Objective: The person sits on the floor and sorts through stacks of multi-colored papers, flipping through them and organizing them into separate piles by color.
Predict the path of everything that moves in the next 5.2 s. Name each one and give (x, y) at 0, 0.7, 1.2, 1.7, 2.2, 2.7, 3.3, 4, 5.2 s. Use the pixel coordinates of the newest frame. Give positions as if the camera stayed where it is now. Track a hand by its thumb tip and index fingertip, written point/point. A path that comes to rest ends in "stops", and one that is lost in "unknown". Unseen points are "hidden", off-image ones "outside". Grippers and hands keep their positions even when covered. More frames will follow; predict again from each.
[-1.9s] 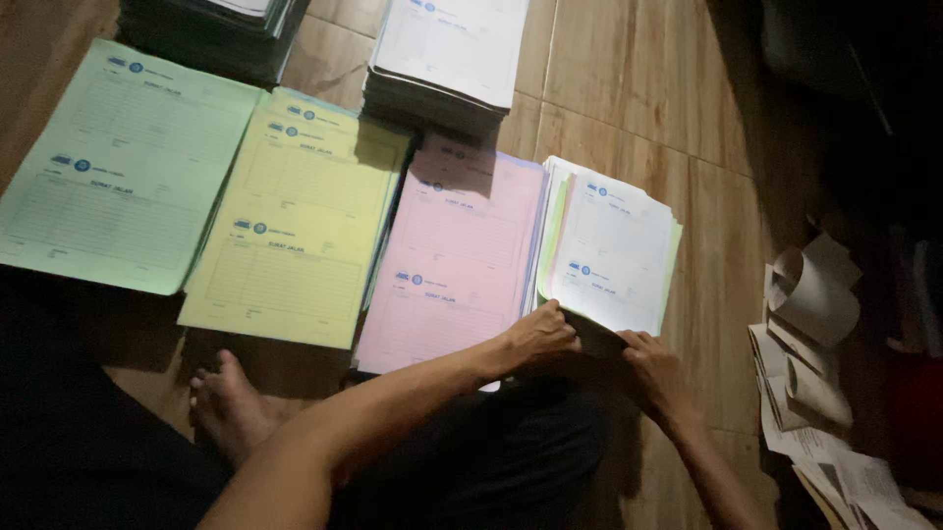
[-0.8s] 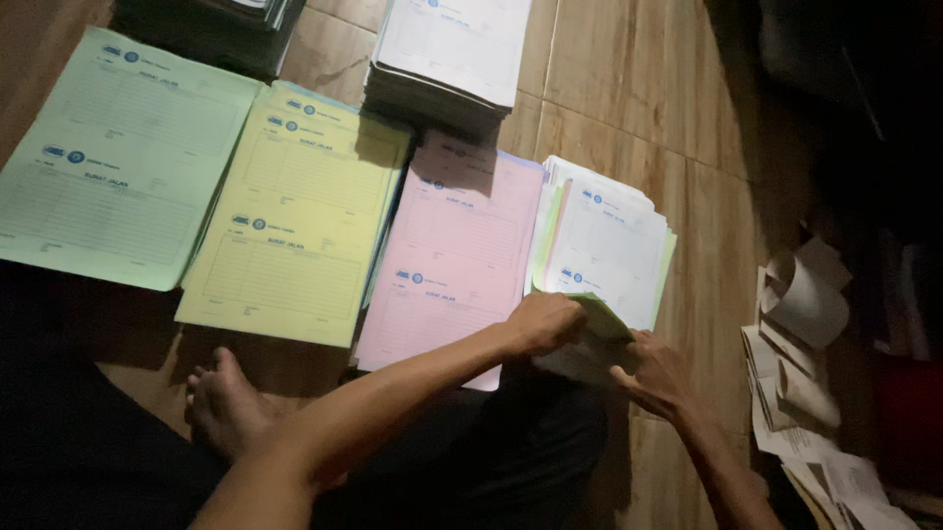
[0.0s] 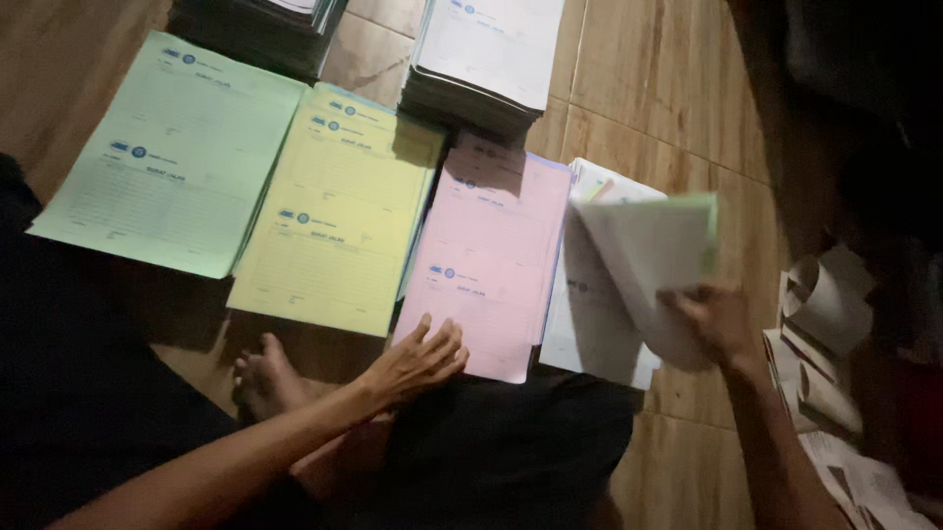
bundle of multi-colored paper forms: (653, 265) (499, 243) (489, 241) (551, 182) (336, 165) (342, 198) outside (195, 141) (210, 111)
left hand: (455, 366)/(463, 355) (434, 345)/(430, 358) (444, 321)/(448, 321) (284, 314)/(297, 306) (295, 326)/(287, 324) (276, 255)/(282, 232) (132, 261)/(131, 273) (171, 276)/(161, 263) (306, 295)/(302, 305)
right hand: (669, 308)/(676, 308) (492, 342)/(483, 340) (476, 355)/(507, 344) (605, 207)/(586, 194) (327, 263)/(326, 246) (353, 282)/(373, 278) outside (210, 207)/(219, 215) (257, 178)/(309, 181)

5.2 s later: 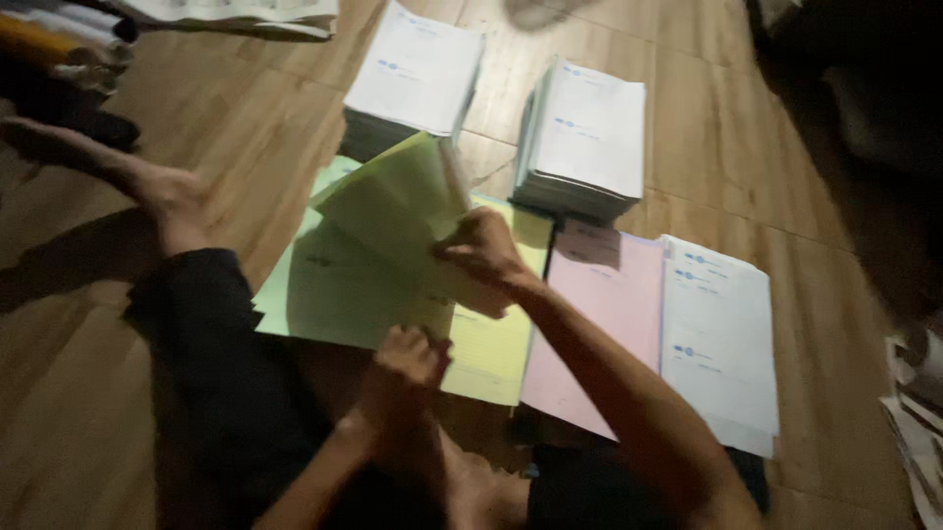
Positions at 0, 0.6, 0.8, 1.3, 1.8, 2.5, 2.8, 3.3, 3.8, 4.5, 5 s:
bundle of multi-colored paper forms: (405, 213) (833, 261) (893, 213) (730, 328) (763, 296) (601, 305) (594, 320) (647, 280) (591, 329) (597, 330) (666, 282)
left hand: (454, 355)/(450, 364) (676, 428)/(675, 427) (704, 424)/(702, 414) (717, 393)/(709, 399) (571, 412)/(573, 403) (587, 379)/(585, 389) (567, 380)/(576, 349) (443, 392)/(447, 380) (442, 384)/(443, 385) (452, 382)/(452, 380) (452, 366)/(443, 374)
right hand: (432, 260)/(471, 261) (847, 224)/(878, 182) (818, 311)/(826, 298) (731, 439)/(755, 443) (760, 335)/(770, 302) (613, 402)/(620, 406) (640, 370)/(636, 377) (687, 304)/(702, 297) (595, 429)/(612, 421) (618, 420)/(610, 396) (722, 306)/(726, 298)

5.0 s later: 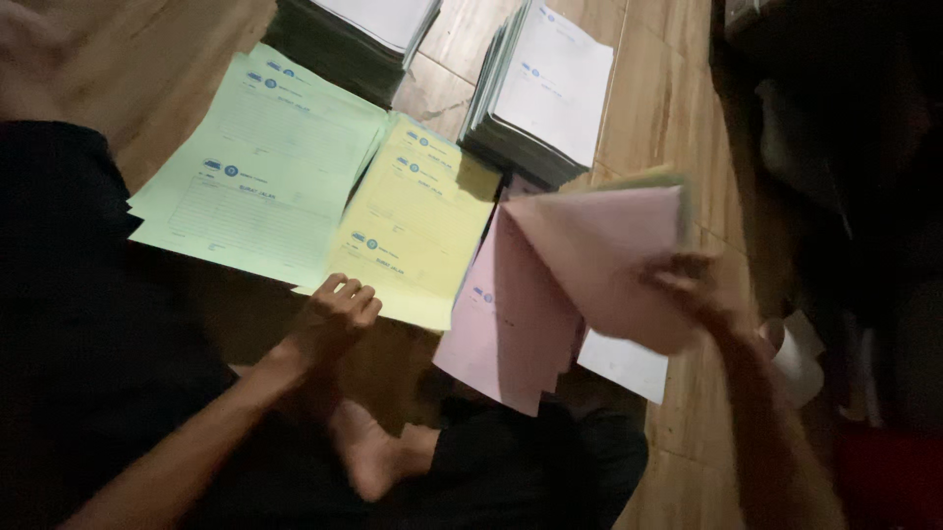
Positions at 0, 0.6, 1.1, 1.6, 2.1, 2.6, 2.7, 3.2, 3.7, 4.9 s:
bundle of multi-colored paper forms: (607, 258) (413, 231) (408, 236) (459, 107) (256, 168) (266, 171) (266, 168) (269, 110) (462, 298) (458, 294)
left hand: (379, 312)/(368, 319) (348, 328)/(343, 336) (350, 293)/(346, 266) (222, 269)/(219, 274) (207, 302)/(209, 304) (203, 283)/(218, 272) (209, 278)/(223, 255) (260, 234)/(229, 214) (392, 258)/(379, 252) (401, 259)/(380, 258)
right hand: (652, 288)/(657, 281) (390, 315)/(399, 313) (430, 310)/(445, 306) (463, 92)/(483, 102) (244, 259)/(237, 247) (282, 264)/(291, 264) (273, 263)/(286, 261) (328, 185)/(347, 186) (528, 312)/(542, 322) (537, 293)/(550, 290)

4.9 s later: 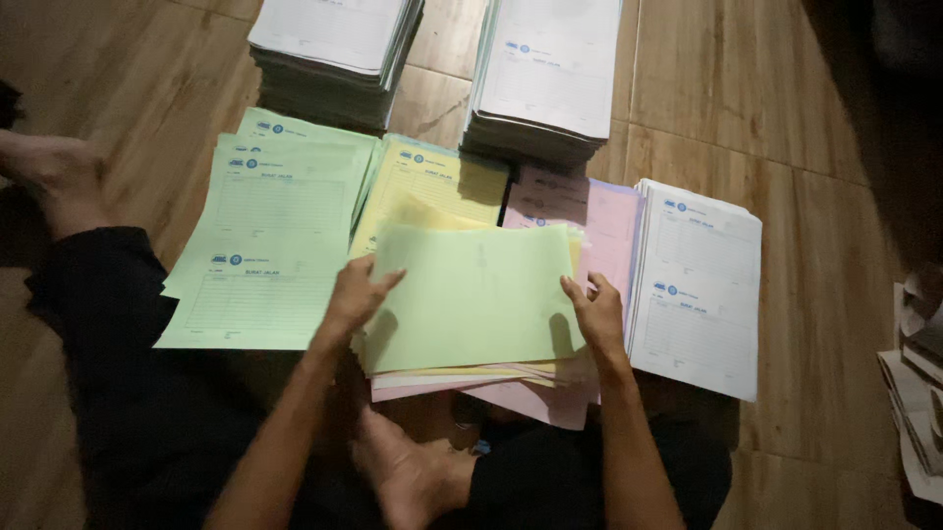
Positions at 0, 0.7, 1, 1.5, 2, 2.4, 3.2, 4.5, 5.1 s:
bundle of multi-colored paper forms: (474, 299) (479, 265) (466, 271) (493, 249) (471, 263) (486, 264) (454, 271) (454, 254) (434, 261)
left hand: (406, 275)/(390, 276) (400, 318)/(380, 278) (383, 260)/(373, 240) (395, 250)/(377, 224) (375, 239)/(387, 210) (403, 236)/(380, 190) (363, 278)/(345, 252) (349, 262)/(345, 240) (326, 266)/(295, 207)
right hand: (562, 283)/(583, 275) (578, 315)/(612, 277) (571, 288)/(585, 254) (594, 284)/(622, 259) (593, 272)/(603, 245) (591, 271)/(646, 238) (564, 274)/(575, 254) (552, 275)/(561, 235) (553, 280)/(607, 229)

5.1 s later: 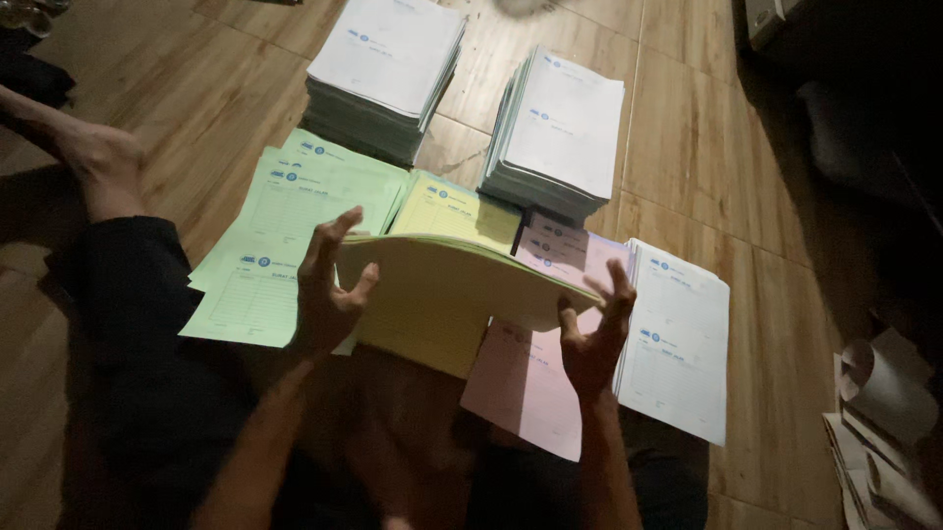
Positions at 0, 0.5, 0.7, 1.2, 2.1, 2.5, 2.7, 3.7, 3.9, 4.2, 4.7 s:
bundle of multi-colored paper forms: (469, 280) (466, 278) (463, 277) (466, 260) (458, 269) (465, 271) (472, 271) (492, 269) (492, 269) (495, 234) (489, 256)
left hand: (371, 273)/(359, 217) (365, 267)/(372, 222) (364, 260)/(369, 221) (381, 234)/(384, 239) (371, 278)/(331, 242) (481, 221)/(430, 193) (460, 234)/(452, 193) (409, 283)/(401, 272) (421, 269)/(407, 239) (420, 237)/(425, 244) (423, 245)/(421, 236)
right hand: (565, 310)/(618, 269) (570, 298)/(580, 262) (575, 298)/(573, 268) (545, 281)/(544, 277) (546, 310)/(557, 296) (539, 323)/(531, 315) (526, 345)/(523, 329) (544, 295)/(561, 279) (536, 286)/(552, 260) (550, 268)/(545, 256) (552, 280)/(558, 266)

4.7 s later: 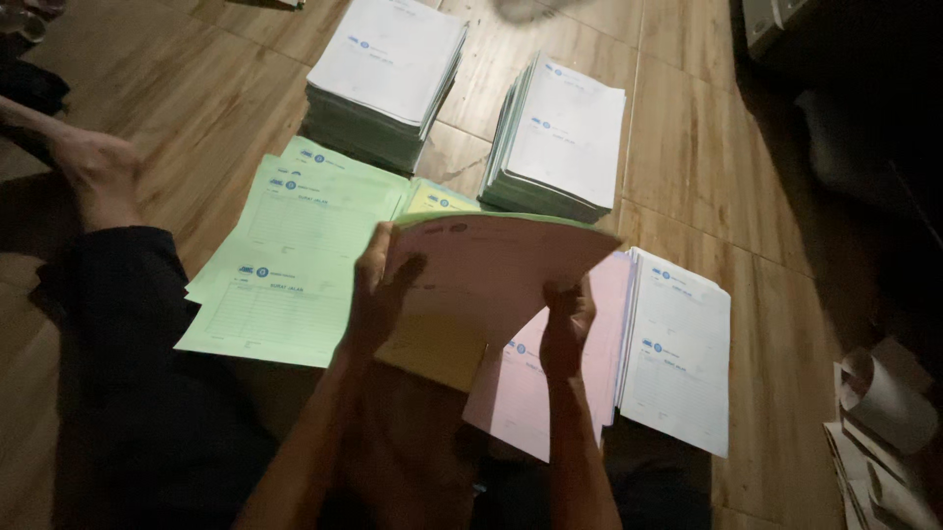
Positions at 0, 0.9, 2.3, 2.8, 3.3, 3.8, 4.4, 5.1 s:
bundle of multi-colored paper forms: (491, 269) (491, 269) (470, 273) (477, 264) (474, 269) (472, 267) (469, 277) (559, 162)
left hand: (425, 260)/(423, 249) (426, 247)/(441, 213) (412, 278)/(392, 267) (416, 287)/(411, 270) (419, 283)/(403, 278) (403, 290)/(397, 288) (398, 306)/(385, 312) (469, 215)/(454, 224)
right hand: (554, 292)/(560, 278) (570, 282)/(627, 241) (521, 300)/(511, 290) (518, 305)/(532, 278) (522, 310)/(525, 283) (516, 312)/(509, 289) (525, 334)/(514, 312) (605, 260)/(596, 260)

